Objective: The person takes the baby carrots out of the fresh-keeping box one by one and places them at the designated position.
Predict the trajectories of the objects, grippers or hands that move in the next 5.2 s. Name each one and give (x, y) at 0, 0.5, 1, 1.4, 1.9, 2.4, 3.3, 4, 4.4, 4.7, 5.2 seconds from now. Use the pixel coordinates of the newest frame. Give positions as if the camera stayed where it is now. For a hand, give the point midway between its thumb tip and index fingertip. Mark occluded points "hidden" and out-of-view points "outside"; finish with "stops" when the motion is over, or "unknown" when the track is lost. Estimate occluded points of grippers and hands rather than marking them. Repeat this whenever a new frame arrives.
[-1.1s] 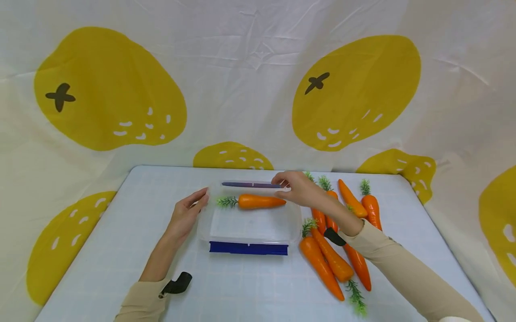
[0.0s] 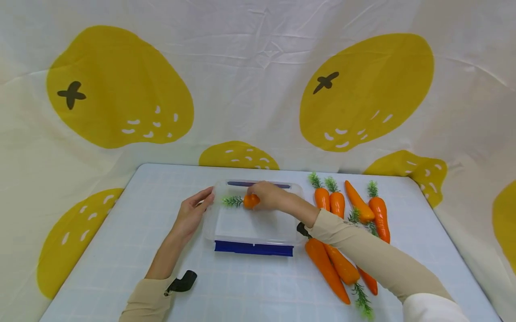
orange toy carrot with green leaves: (255, 202) (254, 203) (254, 207) (254, 205) (262, 199) (274, 191) (313, 192) (347, 207) (364, 223) (373, 235) (380, 252)
right hand: (249, 204) (248, 203) (248, 205) (248, 205) (251, 197) (264, 184) (308, 180) (349, 195) (368, 210) (376, 223) (380, 239)

